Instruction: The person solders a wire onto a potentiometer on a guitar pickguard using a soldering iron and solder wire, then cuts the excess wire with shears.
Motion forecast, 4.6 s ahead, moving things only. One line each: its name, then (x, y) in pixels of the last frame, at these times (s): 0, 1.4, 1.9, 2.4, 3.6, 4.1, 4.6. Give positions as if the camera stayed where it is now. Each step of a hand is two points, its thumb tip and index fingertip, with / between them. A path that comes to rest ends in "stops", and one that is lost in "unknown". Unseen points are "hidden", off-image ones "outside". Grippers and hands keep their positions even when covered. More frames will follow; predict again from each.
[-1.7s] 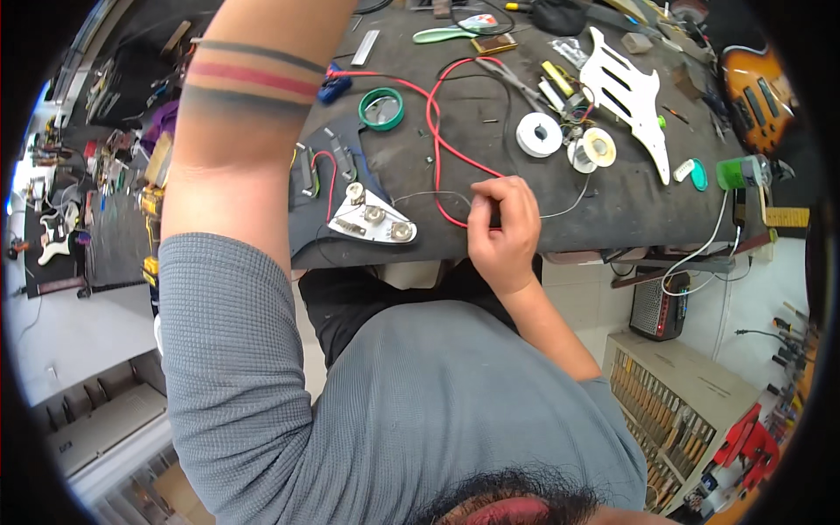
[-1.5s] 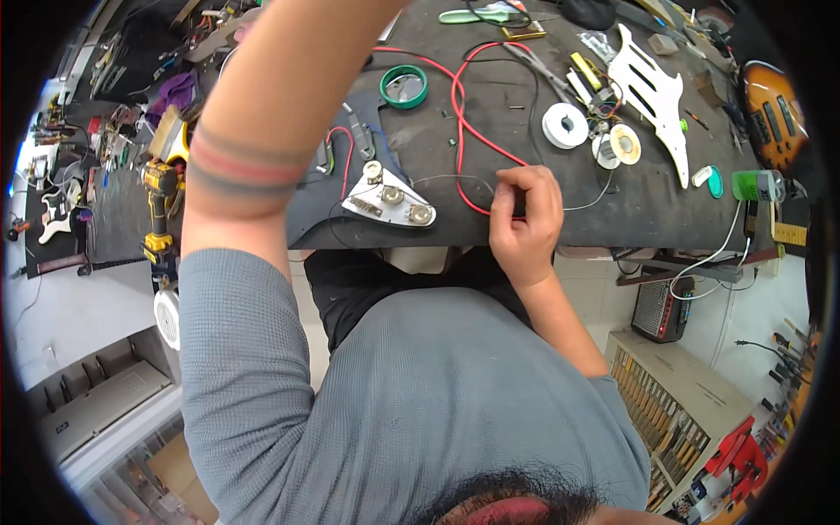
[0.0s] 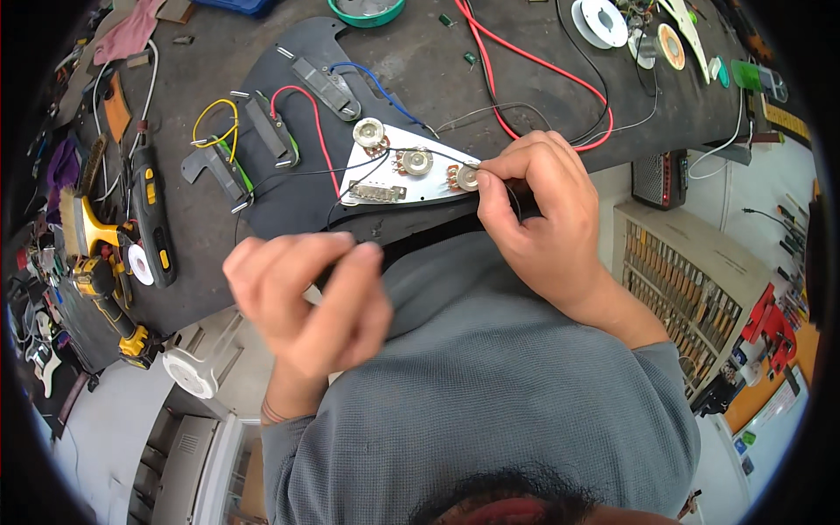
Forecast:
right hand: (484, 174)/(500, 177) (488, 168)/(502, 166) (483, 158)/(496, 155) (497, 149)/(512, 149) (477, 153)/(493, 151) (476, 162)/(492, 160) (484, 172)/(499, 168)

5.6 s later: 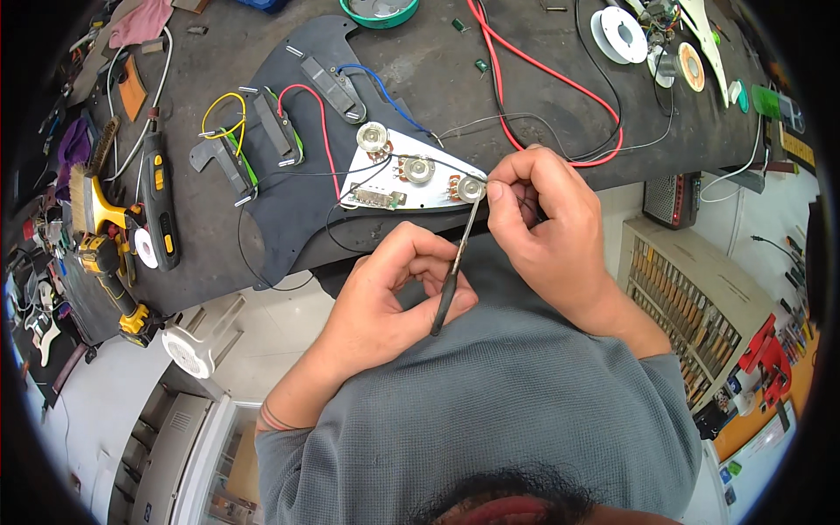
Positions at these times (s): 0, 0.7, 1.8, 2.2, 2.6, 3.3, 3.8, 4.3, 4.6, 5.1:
black-handled shears: (454, 266) (465, 254) (465, 245) (195, 263) (238, 278) (215, 269) (216, 276) (213, 302) (336, 270) (406, 223)
thin black wire: (459, 169) (459, 168) (464, 165) (430, 166) (430, 166) (437, 163) (438, 168) (422, 168) (397, 171) (393, 165)
left hand: (465, 303)/(450, 256) (471, 286)/(460, 244) (472, 279)/(462, 240) (233, 272)/(179, 239) (257, 275)/(230, 265) (233, 267)/(211, 253) (235, 271)/(211, 263) (237, 292)/(206, 285) (348, 282)/(307, 265) (405, 248)/(381, 223)
right hand: (490, 189)/(503, 188) (490, 192)/(504, 189) (495, 187)/(507, 185) (575, 101)/(555, 69) (516, 148)/(482, 118) (476, 202)/(469, 159) (498, 193)/(470, 171) (480, 161)/(450, 174) (443, 170)/(424, 161) (419, 176)/(416, 167)

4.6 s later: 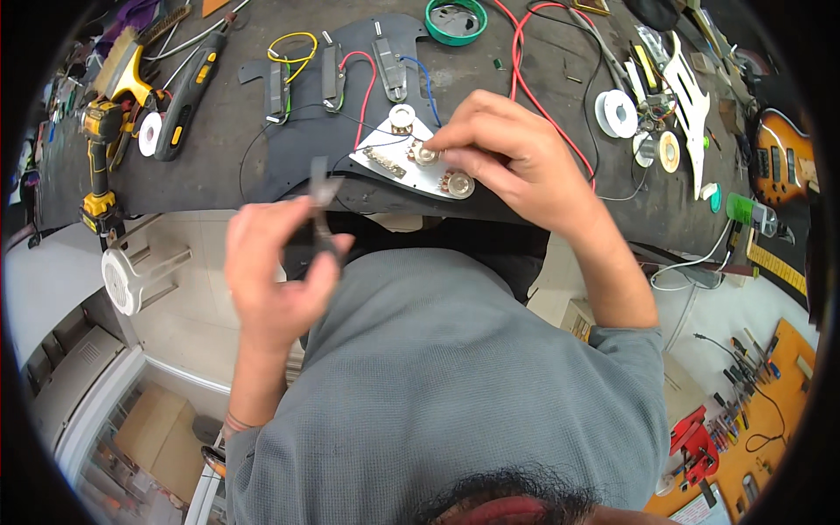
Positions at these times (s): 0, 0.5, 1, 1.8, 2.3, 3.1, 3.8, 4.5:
black-handled shears: (322, 217) (398, 198) (390, 196) (401, 203) stops
left hand: (323, 236)/(302, 197) (386, 222)/(380, 187) (373, 226)/(379, 191) (395, 226)/(387, 191) (397, 224)/(391, 190) (394, 225)/(390, 189) (387, 227)/(390, 190) (389, 229)/(391, 196)
right hand: (447, 162)/(435, 150) (425, 162)/(426, 152) stops

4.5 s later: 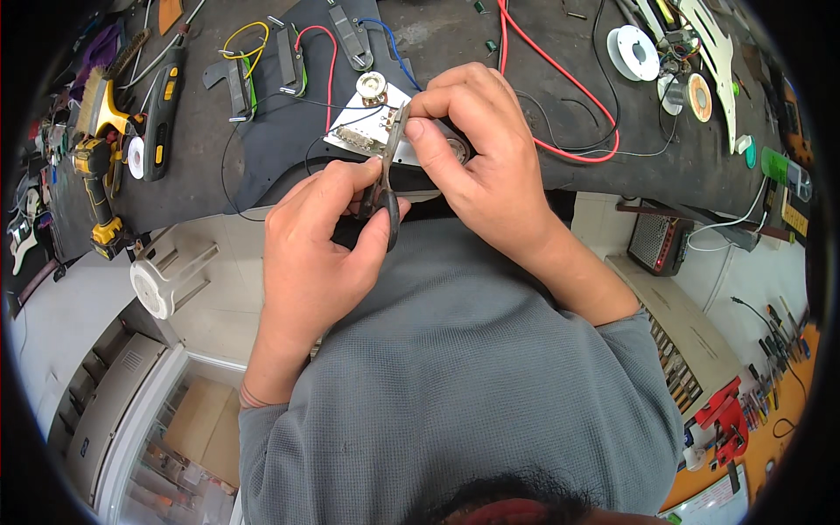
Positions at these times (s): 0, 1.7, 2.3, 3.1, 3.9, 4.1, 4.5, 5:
black-handled shears: (386, 179) (82, 212) (131, 140) stops
thin black wire: (390, 108) (409, 111) (428, 112) (466, 139) stops
left hand: (384, 210)/(379, 175) (119, 186)/(94, 178) (120, 130)/(118, 125) (451, 140)/(441, 132) (452, 135)/(444, 128) (456, 141)/(443, 131) (466, 153)/(451, 140) (458, 144)/(442, 134)
right hand: (410, 129)/(418, 118) (429, 142)/(431, 126) (438, 136)/(456, 125) (471, 157)/(483, 140) (482, 151)/(489, 154) (503, 150)/(510, 139) (483, 142)/(489, 135) (500, 154)/(508, 148)

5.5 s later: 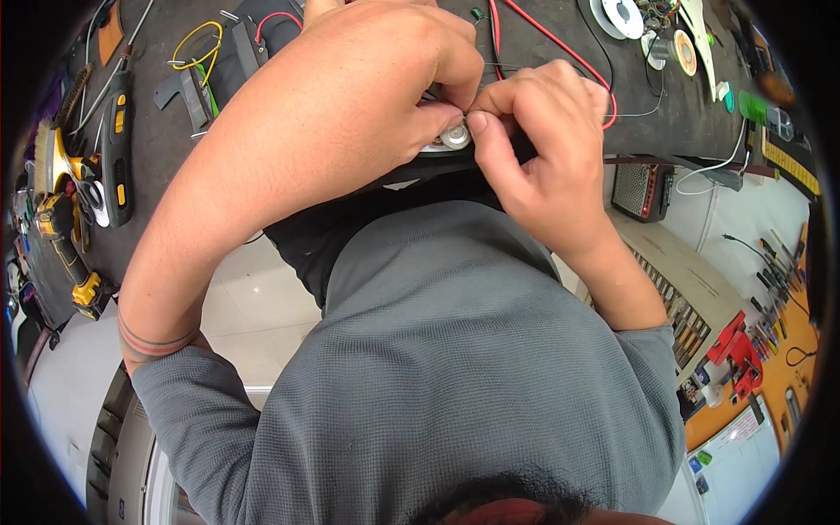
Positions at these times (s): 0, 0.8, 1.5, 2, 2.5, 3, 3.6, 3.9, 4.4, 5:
black guitar pickguard with pickups and potentiometers: (261, 39) (261, 39) (261, 39) (261, 39) (261, 39) (261, 39) (284, 105) (278, 99) (316, 81) (332, 69)
thin black wire: (466, 112) (463, 115) (444, 115) (431, 110) (413, 102) (419, 101) (419, 101) (419, 101) (419, 101) (352, 163)
silver solder wire: (503, 64) (503, 64) (503, 64) (503, 64) (503, 64) (503, 64) (503, 64) (419, 68) (501, 9) (487, 13)
left hand: (464, 129)/(443, 124) (454, 128)/(446, 117) (387, 177)/(448, 134) (381, 180)/(439, 135) (370, 222)/(414, 196) (229, 259)/(233, 250) (207, 215)/(222, 204) (185, 207)/(198, 190) (165, 99)/(182, 100) (162, 70)/(152, 69)
right hand: (476, 123)/(485, 120) (471, 126)/(485, 128) (475, 141)/(487, 140) (467, 109)/(452, 100) (453, 122)/(435, 115) (461, 71)/(456, 53) (468, 76)/(461, 60) (422, 60)/(431, 53) (523, 29)/(520, 4) (391, 173)/(360, 174)

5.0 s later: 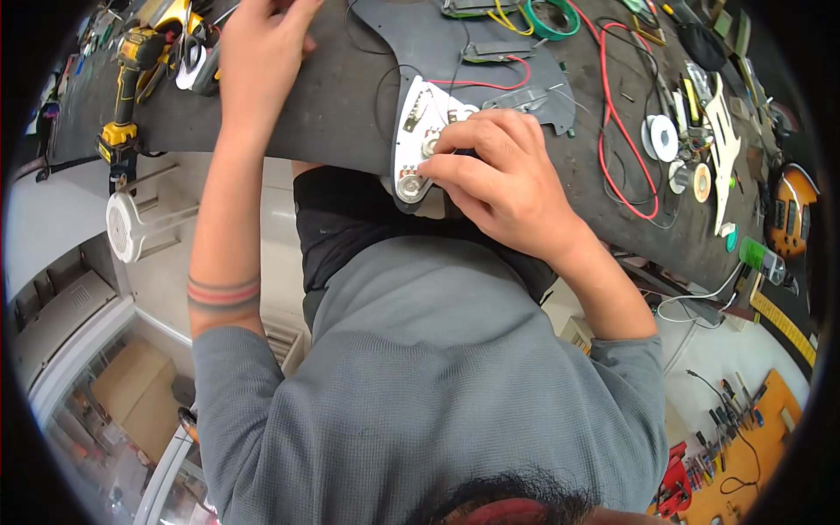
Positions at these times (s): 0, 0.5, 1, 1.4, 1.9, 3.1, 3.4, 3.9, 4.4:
thin black wire: (433, 157) (435, 166) (438, 171) (432, 181) (433, 179) (432, 177) (425, 190) (424, 189) (446, 154)
left hand: (318, 3)/outside (410, 225)/(402, 207) (410, 220)/(418, 204) (410, 222)/(420, 204) (412, 222)/(419, 206) (407, 222)/(416, 203) (407, 221)/(418, 202) (408, 219)/(418, 198) (163, 85)/(158, 71)
right hand: (449, 184)/(432, 170) (446, 194)/(435, 182) (448, 198)/(432, 184) (479, 174)/(469, 159) (455, 189)/(448, 172) (443, 199)/(428, 187) (441, 193)/(431, 179) (445, 191)/(435, 181) (448, 172)/(452, 161)

